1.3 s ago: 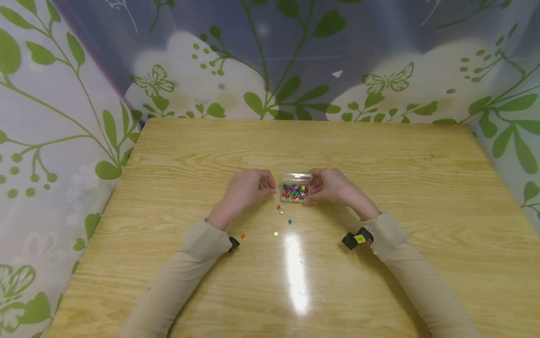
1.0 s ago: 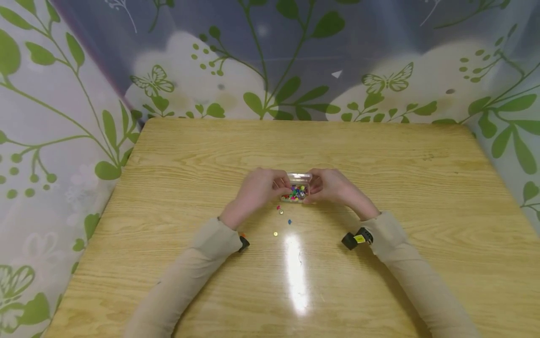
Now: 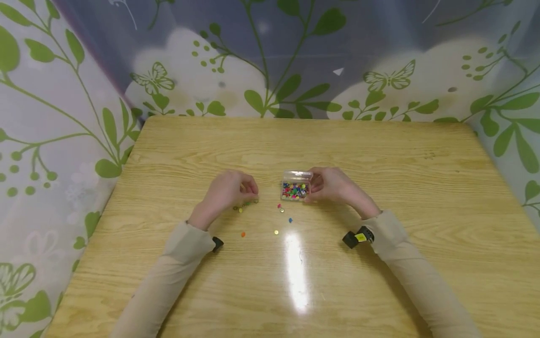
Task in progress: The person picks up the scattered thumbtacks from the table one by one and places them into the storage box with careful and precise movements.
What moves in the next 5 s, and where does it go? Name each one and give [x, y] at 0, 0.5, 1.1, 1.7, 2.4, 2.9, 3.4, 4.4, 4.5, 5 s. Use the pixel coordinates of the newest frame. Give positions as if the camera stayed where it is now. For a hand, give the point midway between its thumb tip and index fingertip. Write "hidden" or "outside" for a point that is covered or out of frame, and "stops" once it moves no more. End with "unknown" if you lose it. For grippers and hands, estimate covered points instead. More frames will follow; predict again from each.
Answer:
metallic thumbtack: [256, 200] [254, 196] [278, 191] hidden hidden hidden hidden hidden hidden hidden
dark green thumbtack: [235, 208] [235, 208] [235, 208] [235, 208] [235, 208] [235, 204] [256, 191] hidden hidden hidden
left hand: [258, 195] [254, 192] [277, 188] [290, 181] [241, 198] [236, 198] [257, 190] [286, 184] [278, 182] [249, 199]

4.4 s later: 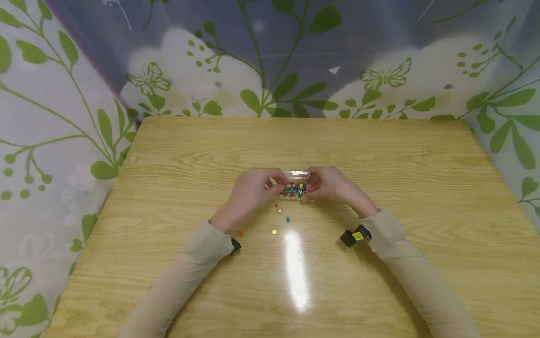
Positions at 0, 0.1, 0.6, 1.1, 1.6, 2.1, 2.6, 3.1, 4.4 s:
green thumbtack: [244, 204] [244, 204] [244, 204] [248, 199] [275, 187] hidden hidden hidden hidden
gold thumbtack: [241, 206] [241, 206] [241, 206] [241, 206] [241, 206] [241, 206] [241, 206] [241, 205] [270, 192]
left hand: [283, 184] [275, 182] [246, 199] [249, 196] [275, 186] [279, 182] [247, 193] [243, 202] [269, 191]

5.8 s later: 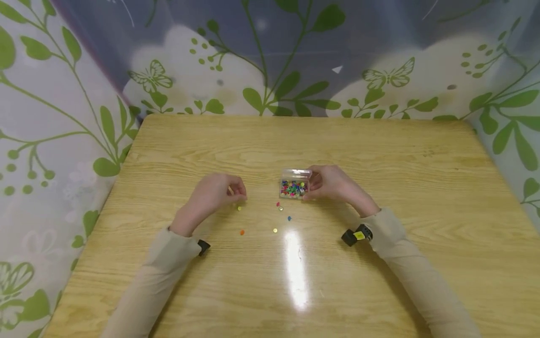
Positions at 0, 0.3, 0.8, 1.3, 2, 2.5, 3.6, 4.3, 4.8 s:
yellow thumbtack: [239, 208] [239, 208] [239, 197] [267, 193] hidden hidden hidden hidden hidden
orange thumbtack: [242, 232] [242, 232] [242, 232] [242, 232] [242, 232] [242, 232] [240, 228] [271, 193] [288, 185]
left hand: [246, 198] [241, 206] [242, 197] [268, 194] [295, 185] [262, 194] [241, 224] [270, 193] [289, 185]

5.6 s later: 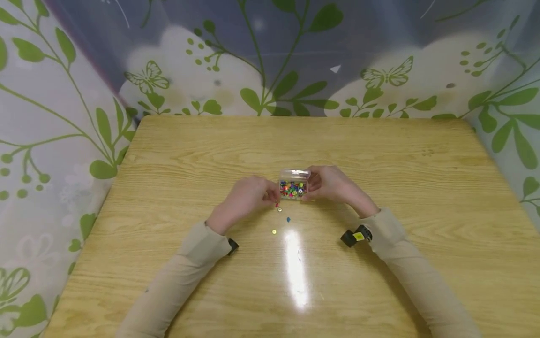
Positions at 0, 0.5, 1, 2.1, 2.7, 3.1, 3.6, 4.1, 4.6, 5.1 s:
red thumbtack: [277, 205] [277, 205] [276, 201] [287, 189] hidden hidden hidden hidden hidden hidden
yellow thumbtack: [274, 232] [274, 232] [274, 232] [274, 232] [274, 232] [275, 229] [278, 205] [292, 189] hidden hidden
left hand: [277, 202] [278, 207] [275, 200] [287, 191] [274, 233] [273, 223] [277, 206] [294, 185] [287, 189] [280, 208]

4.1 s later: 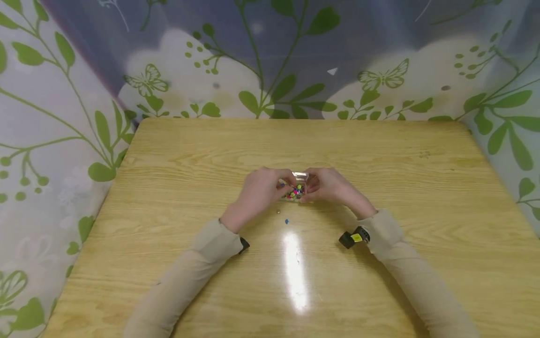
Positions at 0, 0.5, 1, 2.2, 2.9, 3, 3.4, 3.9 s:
silver thumbtack: [278, 212] [278, 212] [278, 211] [287, 192] hidden hidden hidden hidden
left hand: [293, 186] [285, 190] [279, 209] [287, 189] [287, 200] [288, 208] [286, 220] [285, 210]

